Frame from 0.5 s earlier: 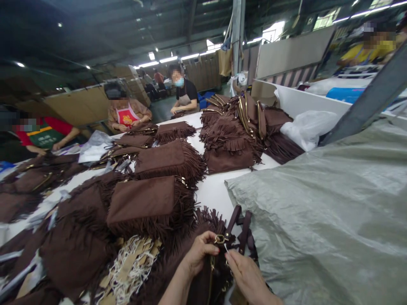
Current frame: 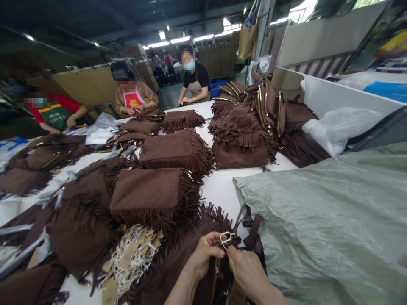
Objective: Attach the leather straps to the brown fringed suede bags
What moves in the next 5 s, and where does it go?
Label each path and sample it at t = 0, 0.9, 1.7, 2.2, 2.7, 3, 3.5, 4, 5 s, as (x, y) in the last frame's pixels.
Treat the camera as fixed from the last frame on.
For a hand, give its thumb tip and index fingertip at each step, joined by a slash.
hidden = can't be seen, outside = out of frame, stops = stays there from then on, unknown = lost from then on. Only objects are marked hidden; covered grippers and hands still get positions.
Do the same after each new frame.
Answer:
kraft hang tag with white string: (237, 294) (242, 294) (240, 296) (241, 293) (241, 295) (250, 288) hidden hidden (250, 271)
left hand: (224, 257)/(226, 240) (230, 255)/(227, 243) (224, 243)/(224, 244) (228, 242)/(232, 244) (222, 237)/(224, 243) (218, 232)/(220, 238) (219, 240)/(221, 227) (227, 244)/(231, 246) (226, 247)/(228, 247)
right hand: (234, 252)/(230, 258) (240, 253)/(231, 254) (234, 248)/(232, 259) (234, 248)/(230, 256) (235, 250)/(232, 256) (235, 247)/(229, 246) (231, 242)/(229, 250) (232, 240)/(233, 251) (245, 260)/(245, 266)

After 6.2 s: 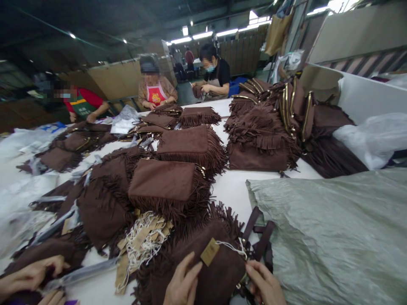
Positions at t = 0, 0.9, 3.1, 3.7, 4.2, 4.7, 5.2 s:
brown fringed suede bag: (200, 267) (162, 160) (165, 182) stops
brown fringed suede bag: hidden hidden (190, 266) (190, 266) (190, 266) (196, 273) (193, 272)
kraft hang tag with white string: hidden hidden (238, 248) (260, 266) (266, 289) outside (256, 301)
left hand: (194, 279)/(201, 266) (130, 136)/(133, 139) (216, 294)/(216, 292) (221, 282)/(216, 288) (227, 302)/(230, 295) outside/(239, 295) (240, 282)/(240, 276)

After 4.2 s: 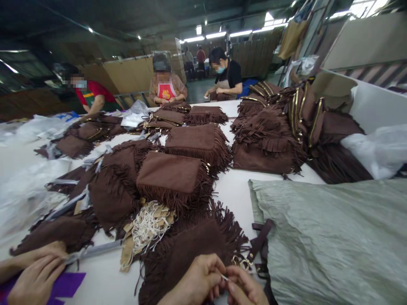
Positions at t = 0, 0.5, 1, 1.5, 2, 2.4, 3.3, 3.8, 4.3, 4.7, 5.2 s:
kraft hang tag with white string: (258, 274) (263, 298) (247, 283) (242, 281) (242, 280) hidden hidden hidden hidden hidden (245, 283)
left hand: (221, 280)/(224, 275) (226, 291)/(232, 279) (233, 268)/(234, 262) (227, 263)/(230, 258) (227, 260)/(229, 258) (226, 264)/(230, 258) (222, 240)/(220, 248) (225, 248)/(224, 248) (227, 253)/(231, 240) (226, 253)/(232, 257) (228, 252)/(224, 255)
right hand: (228, 281)/(221, 274) (257, 272)/(254, 274) (251, 270)/(247, 273) (243, 269)/(239, 273) (240, 266)/(237, 272) (236, 262)/(233, 266) (233, 253)/(227, 249) (230, 252)/(228, 258) (234, 253)/(232, 259) (235, 253)/(232, 259) (244, 269)/(238, 262)

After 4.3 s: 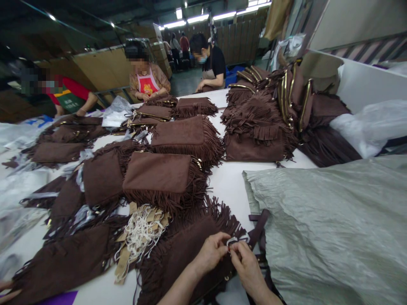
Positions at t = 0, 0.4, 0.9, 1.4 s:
left hand: (226, 250)/(230, 236) (225, 251)/(232, 254) (226, 251)/(223, 254) (222, 248)/(221, 253)
right hand: (233, 250)/(231, 256) (234, 250)/(232, 256) (244, 264)/(238, 257) (243, 272)/(248, 271)

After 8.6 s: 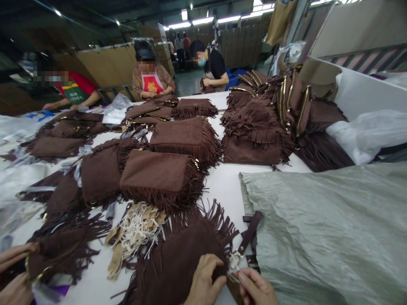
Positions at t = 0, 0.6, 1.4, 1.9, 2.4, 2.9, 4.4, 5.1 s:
brown fringed suede bag: (186, 256) (182, 253) (180, 254) (181, 255) (181, 255) (183, 256) (182, 256) (177, 258)
kraft hang tag with white string: (235, 291) (239, 292) (232, 290) (232, 290) (233, 290) hidden hidden (234, 277)
left hand: (227, 278)/(226, 267) (215, 266)/(219, 255) (221, 269)/(219, 254) (224, 259)/(224, 262) (219, 245)/(219, 254) (216, 238)/(214, 246) (216, 258)/(220, 259) (220, 262)/(220, 260)
right hand: (244, 271)/(238, 280) (237, 271)/(233, 279) (228, 260)/(225, 266) (226, 260)/(226, 270) (228, 262)/(226, 268) (223, 255)/(218, 256) (224, 258)/(220, 264) (232, 261)/(229, 260)

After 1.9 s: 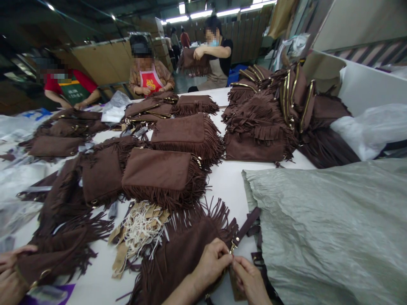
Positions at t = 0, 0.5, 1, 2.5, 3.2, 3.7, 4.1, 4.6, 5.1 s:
brown fringed suede bag: (186, 254) (186, 254) (187, 255) (187, 254) (182, 258) (181, 264) stops
kraft hang tag with white string: (238, 288) (239, 288) hidden hidden (240, 275) (240, 276) (242, 288) (231, 274) (224, 276)
left hand: (229, 257)/(229, 260) (224, 243)/(224, 252) (220, 236)/(218, 244) (220, 256)/(225, 257) (225, 260)/(225, 259) (230, 260)/(230, 257) (230, 271)/(230, 268) (229, 288)/(228, 285) outside/(242, 283)
right hand: (231, 258)/(231, 268) (233, 260)/(231, 266) (228, 253)/(223, 254) (229, 256)/(225, 261) (237, 259)/(234, 258) (246, 278)/(240, 264) (243, 271)/(246, 280) (235, 269)/(238, 273) (231, 277)/(234, 280)

